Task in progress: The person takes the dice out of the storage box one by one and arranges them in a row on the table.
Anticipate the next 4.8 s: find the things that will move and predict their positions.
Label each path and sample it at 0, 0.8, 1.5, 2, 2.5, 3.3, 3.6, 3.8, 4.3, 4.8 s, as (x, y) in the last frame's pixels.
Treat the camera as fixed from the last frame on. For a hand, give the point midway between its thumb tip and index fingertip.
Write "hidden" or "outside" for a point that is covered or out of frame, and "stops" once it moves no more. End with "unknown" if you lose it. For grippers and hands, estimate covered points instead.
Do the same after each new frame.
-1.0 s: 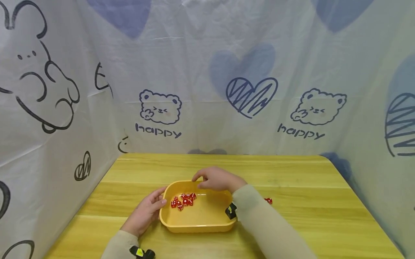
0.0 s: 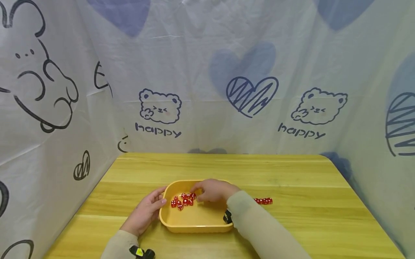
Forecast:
red die with white dots: (193, 196) (197, 204) (194, 198) (192, 192) (198, 188) (222, 187) (234, 186) (241, 188) (260, 190) (271, 192)
right hand: (193, 194) (197, 202) (193, 195) (190, 190) (196, 186) (219, 183) (230, 183) (237, 184) (255, 186) (265, 188)

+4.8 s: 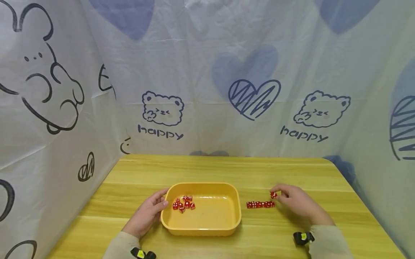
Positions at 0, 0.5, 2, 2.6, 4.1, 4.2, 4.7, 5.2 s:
red die with white dots: (274, 195) (277, 199) (276, 203) stops
right hand: (267, 191) (270, 196) (268, 199) (265, 194) (244, 190) (242, 189) (229, 184) (216, 183)

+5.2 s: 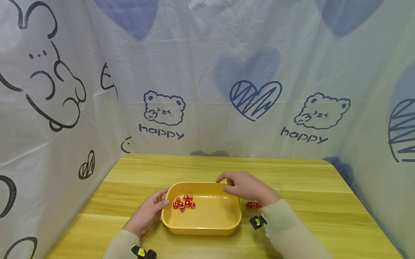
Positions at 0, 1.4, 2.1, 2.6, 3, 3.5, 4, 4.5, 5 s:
red die with white dots: (193, 205) (193, 205) (194, 206) (196, 208) (195, 208) (193, 198) (198, 187) (213, 186) (233, 186)
right hand: (217, 183) (193, 195) (194, 204) (195, 206) (194, 205) (191, 196) (196, 187) (210, 185) (229, 184)

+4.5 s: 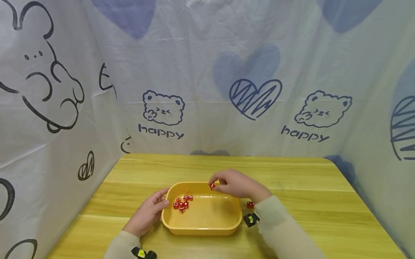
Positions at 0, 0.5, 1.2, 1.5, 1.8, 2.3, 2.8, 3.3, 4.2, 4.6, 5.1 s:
red die with white dots: (213, 186) (233, 186) (257, 187) (269, 189) (279, 194) (282, 199) (282, 202) (282, 203) hidden hidden hidden
right hand: (210, 185) (230, 184) (251, 185) (262, 186) (272, 189) (274, 196) (275, 198) (274, 199) (267, 193) (260, 191) (248, 191)

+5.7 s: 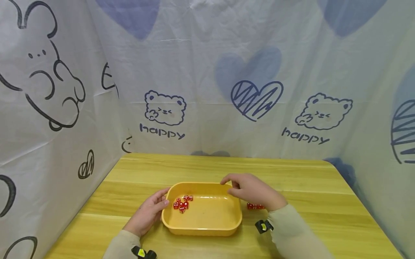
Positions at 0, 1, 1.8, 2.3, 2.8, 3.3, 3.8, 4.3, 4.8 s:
red die with white dots: (191, 198) (191, 198) (191, 198) (192, 204) (194, 208) (194, 209) (194, 200) (200, 189) (217, 187)
right hand: (222, 185) (192, 192) (192, 196) (193, 202) (194, 204) (194, 206) (193, 197) (198, 187) (214, 185)

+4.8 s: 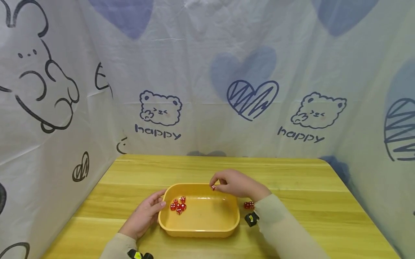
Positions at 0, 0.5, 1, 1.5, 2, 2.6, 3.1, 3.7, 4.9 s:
red die with white dots: (213, 187) (233, 187) (258, 190) (276, 192) (282, 197) (283, 202) (283, 204) (282, 204) hidden
right hand: (210, 185) (230, 184) (253, 187) (269, 188) (274, 193) (275, 198) (276, 200) (274, 200) (256, 194)

